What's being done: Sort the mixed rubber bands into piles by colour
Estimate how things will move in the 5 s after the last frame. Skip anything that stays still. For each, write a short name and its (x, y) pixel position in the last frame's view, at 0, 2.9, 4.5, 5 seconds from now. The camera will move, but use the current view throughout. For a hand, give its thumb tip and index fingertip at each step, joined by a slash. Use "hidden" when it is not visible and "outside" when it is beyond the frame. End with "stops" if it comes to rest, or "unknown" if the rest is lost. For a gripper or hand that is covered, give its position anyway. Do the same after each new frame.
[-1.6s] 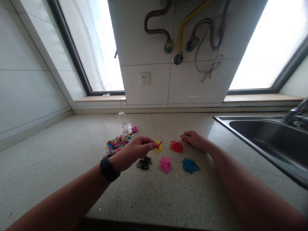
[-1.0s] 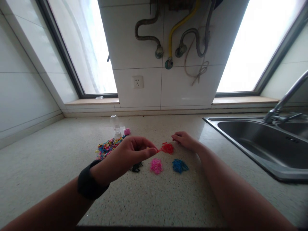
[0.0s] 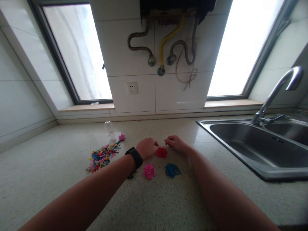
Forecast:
right hand: (164, 140)/(166, 145) (119, 149)/(122, 148) (152, 140)/(153, 142) (150, 142)/(152, 142)

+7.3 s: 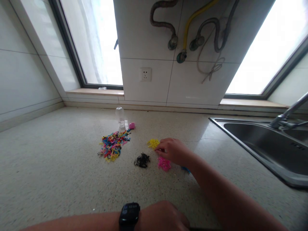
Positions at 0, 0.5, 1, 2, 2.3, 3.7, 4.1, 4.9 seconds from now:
black rubber band: hidden hidden hidden hidden hidden hidden (140, 128) (148, 130)
right hand: (158, 152)/(155, 152) (170, 136)/(167, 137) (178, 131)/(175, 132) (177, 131)/(174, 133) stops

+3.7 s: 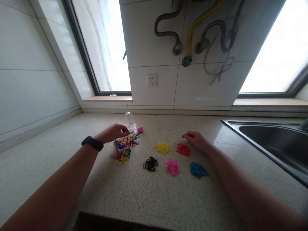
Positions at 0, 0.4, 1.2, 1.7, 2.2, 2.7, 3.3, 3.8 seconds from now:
black rubber band: hidden (147, 133) (155, 135) (158, 135) (160, 134) (161, 133) (160, 136) (151, 158)
left hand: (130, 134)/(128, 135) (145, 133)/(145, 134) (154, 136)/(154, 140) (154, 139)/(153, 139) (156, 135)/(157, 139) (158, 134)/(159, 138) (152, 128)/(158, 139) (153, 152)/(149, 156)

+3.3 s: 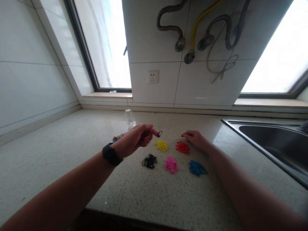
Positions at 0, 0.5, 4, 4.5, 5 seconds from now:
black rubber band: (160, 133) (150, 155) hidden hidden hidden
yellow rubber band: hidden hidden (122, 154) (140, 145) (169, 142)
left hand: (152, 125)/(157, 136) (153, 150)/(148, 153) unknown
right hand: (184, 136)/(181, 137) (183, 136)/(181, 137) (127, 156)/(128, 158) (142, 144)/(143, 146) (171, 139)/(172, 143)

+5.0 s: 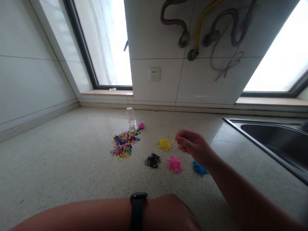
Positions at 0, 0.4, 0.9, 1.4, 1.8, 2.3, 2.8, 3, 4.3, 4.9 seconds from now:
yellow rubber band: (174, 141) (177, 149) (174, 144) (168, 144) hidden hidden hidden hidden hidden hidden
left hand: outside outside outside outside outside outside outside (182, 183)/(178, 184) (126, 135)/(125, 134) (129, 133)/(129, 133)
right hand: (176, 138)/(177, 142) (179, 147)/(180, 151) (175, 143)/(176, 148) (170, 145)/(170, 146) (169, 142)/(169, 144) (185, 131)/(184, 136) (185, 133)/(184, 138) stops

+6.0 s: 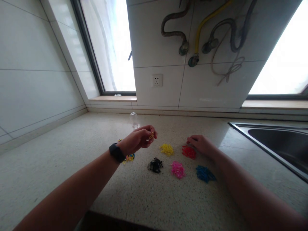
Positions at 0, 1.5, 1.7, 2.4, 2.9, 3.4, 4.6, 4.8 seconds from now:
yellow rubber band: (152, 136) (180, 156) (177, 154) hidden hidden hidden hidden hidden
left hand: (152, 134)/(152, 134) (178, 163)/(178, 154) (177, 160)/(176, 152) (160, 151)/(163, 145) (160, 150)/(162, 145) (159, 148)/(161, 145) outside outside

